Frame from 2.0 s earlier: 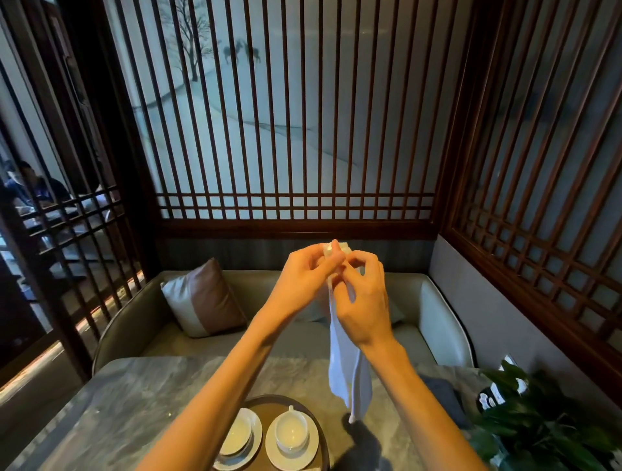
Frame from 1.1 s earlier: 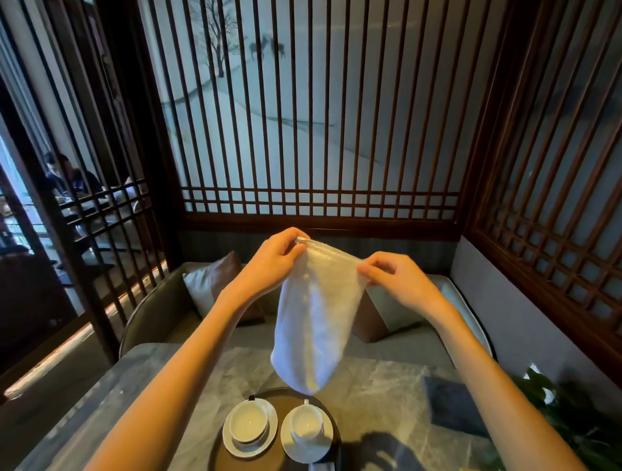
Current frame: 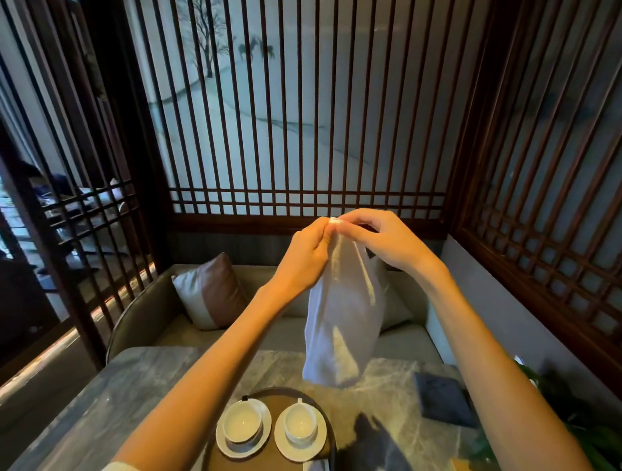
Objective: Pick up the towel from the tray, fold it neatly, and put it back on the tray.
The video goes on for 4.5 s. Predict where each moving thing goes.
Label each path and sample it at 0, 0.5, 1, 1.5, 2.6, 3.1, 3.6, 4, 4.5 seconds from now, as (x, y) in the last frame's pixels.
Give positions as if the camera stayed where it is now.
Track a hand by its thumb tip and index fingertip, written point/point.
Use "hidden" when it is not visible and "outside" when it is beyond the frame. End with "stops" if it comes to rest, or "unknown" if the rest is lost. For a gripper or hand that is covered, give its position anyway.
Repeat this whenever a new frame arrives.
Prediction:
white towel: (343, 311) (337, 299) (355, 282) (372, 276) (363, 288) (347, 290) (348, 305) (341, 324) (340, 336)
left hand: (333, 226)/(345, 227) (330, 264)/(322, 250) (337, 282)/(331, 288) (331, 323)/(332, 317) (284, 286)/(290, 284) (269, 272)/(268, 269) (282, 269)/(276, 274) (331, 289)/(339, 291) (327, 295)/(326, 297)
right hand: (337, 225)/(331, 224) (340, 203)/(351, 207) (354, 202)/(366, 204) (386, 185)/(393, 193) (428, 228)/(429, 236) (414, 247)/(410, 253) (413, 260)/(410, 268) (349, 290)/(348, 289) (346, 300)/(346, 302)

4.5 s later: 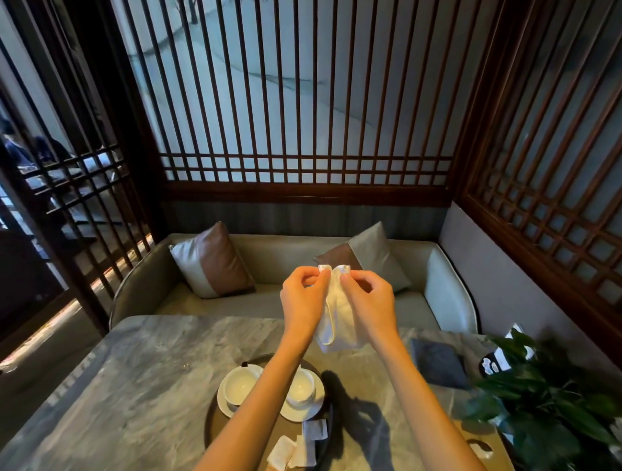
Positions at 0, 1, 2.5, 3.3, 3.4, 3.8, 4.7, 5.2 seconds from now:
white towel: (337, 309) (325, 288) (349, 272) (351, 259) (346, 260) (350, 273) (342, 278) (349, 285)
left hand: (324, 266)/(322, 269) (331, 264)/(323, 253) (315, 232)/(321, 219) (320, 227)/(310, 222) (313, 214)/(306, 209) (315, 254)/(334, 259) (313, 276)/(316, 260) (302, 271)/(318, 263)
right hand: (344, 272)/(344, 273) (335, 285)/(334, 267) (384, 219)/(377, 206) (388, 225)/(384, 216) (386, 218)/(380, 209) (383, 226)/(377, 219) (371, 274)/(361, 265) (385, 269)/(376, 261)

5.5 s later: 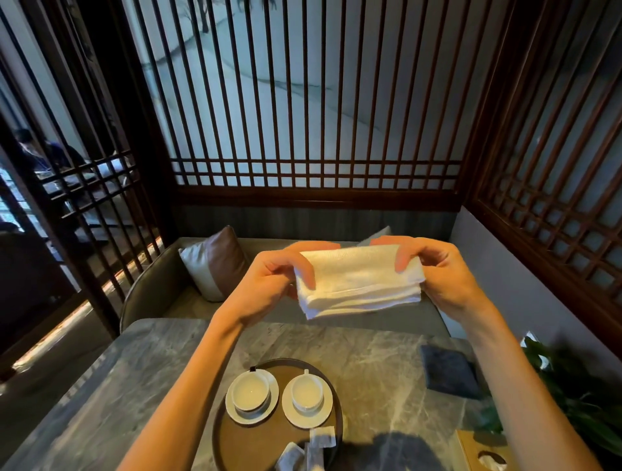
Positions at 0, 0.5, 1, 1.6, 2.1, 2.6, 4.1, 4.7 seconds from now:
white towel: (360, 281) (347, 281) (347, 271) (346, 276) (334, 313) (293, 376) (250, 451) (250, 450)
left hand: (305, 279)/(314, 280) (309, 277)/(313, 258) (307, 275)/(309, 254) (318, 293)/(318, 261) (301, 300)/(299, 279) (262, 357)/(269, 361) (231, 457)/(236, 426) (227, 454)/(230, 423)
right hand: (393, 269)/(396, 268) (386, 275)/(373, 259) (380, 292)/(384, 265) (375, 271)/(372, 267) (359, 294)/(356, 297) (314, 347)/(311, 348) outside/(268, 431) (262, 464)/(271, 424)

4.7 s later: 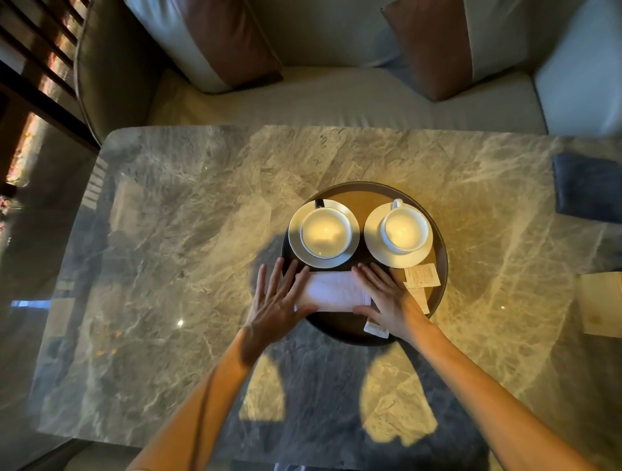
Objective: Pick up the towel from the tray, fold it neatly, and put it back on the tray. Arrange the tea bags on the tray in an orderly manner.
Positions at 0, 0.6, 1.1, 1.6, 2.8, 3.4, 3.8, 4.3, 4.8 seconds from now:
bunch of tea bags: (413, 294) (413, 294) (413, 294) (410, 295) (397, 304) (380, 322) (422, 316) (467, 316) (476, 326)
left hand: (313, 304)/(303, 268) (328, 316)/(316, 281) (311, 287)/(301, 267) (395, 310)/(392, 300) (390, 320)/(390, 299) (398, 338)/(383, 318) (422, 331)/(407, 318) (456, 323)/(451, 317) (459, 324)/(455, 307)
right hand: (355, 308)/(356, 266) (340, 321)/(355, 281) (376, 298)/(384, 273) (436, 288)/(433, 281) (417, 311)/(403, 288) (403, 308)/(399, 297) (448, 300)/(426, 308) (481, 314)/(488, 305) (509, 326)/(492, 322)

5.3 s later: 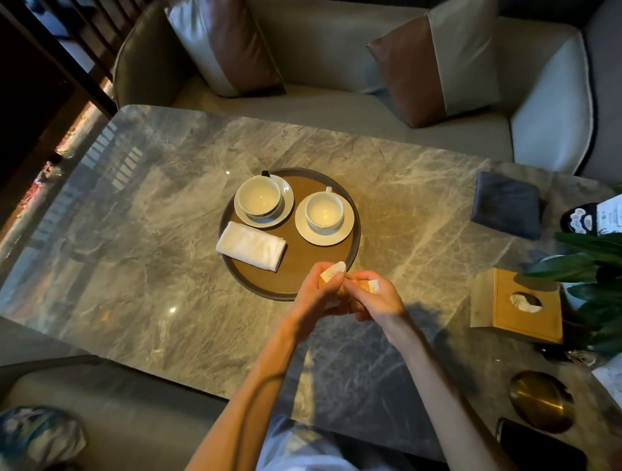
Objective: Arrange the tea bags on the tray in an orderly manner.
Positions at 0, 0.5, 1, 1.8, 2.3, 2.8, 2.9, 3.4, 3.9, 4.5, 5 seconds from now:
bunch of tea bags: (342, 279) (337, 289) (331, 266) (324, 275) (292, 276) (268, 280) (265, 277) (330, 263) (406, 239) (409, 256) (404, 254)
left hand: (348, 276)/(344, 272) (338, 282)/(336, 278) (339, 277)/(325, 263) (310, 266)/(308, 259) (309, 269)/(310, 265) (279, 272)/(272, 265) (279, 267)/(279, 269) (330, 248)/(335, 257) (396, 240)/(395, 214) (401, 259)/(407, 234) (395, 257)/(404, 236)
right hand: (344, 276)/(346, 278) (345, 274)/(343, 277) (339, 269)/(344, 270) (341, 268)/(342, 257) (309, 279)/(310, 281) (316, 298)/(322, 287) (323, 286)/(332, 282) (346, 267)/(349, 253) (409, 245)/(418, 227) (412, 265)/(428, 240) (408, 261)/(414, 241)

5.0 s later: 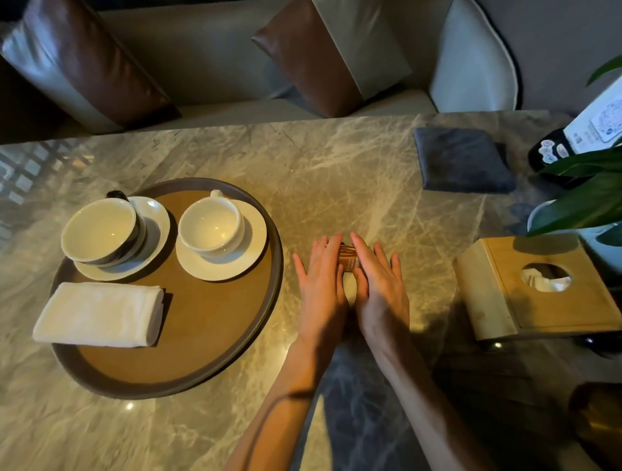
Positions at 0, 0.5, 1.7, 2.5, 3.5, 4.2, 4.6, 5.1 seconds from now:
bunch of tea bags: (348, 257) (340, 285) (207, 328) (214, 310) (215, 311) (206, 308) (208, 307) (210, 299)
left hand: (336, 265)/(340, 232) (322, 286)/(333, 266) (185, 338)/(195, 325) (195, 310)/(201, 305) (192, 319)/(200, 309) (197, 318)/(203, 309) (187, 306)/(186, 317) (15, 315)/(37, 317)
right hand: (358, 266)/(356, 235) (350, 291)/(345, 256) (220, 331)/(241, 320) (227, 304)/(244, 307) (228, 320)/(235, 315) (217, 316)/(222, 295) (223, 332)/(228, 279) (143, 310)/(153, 315)

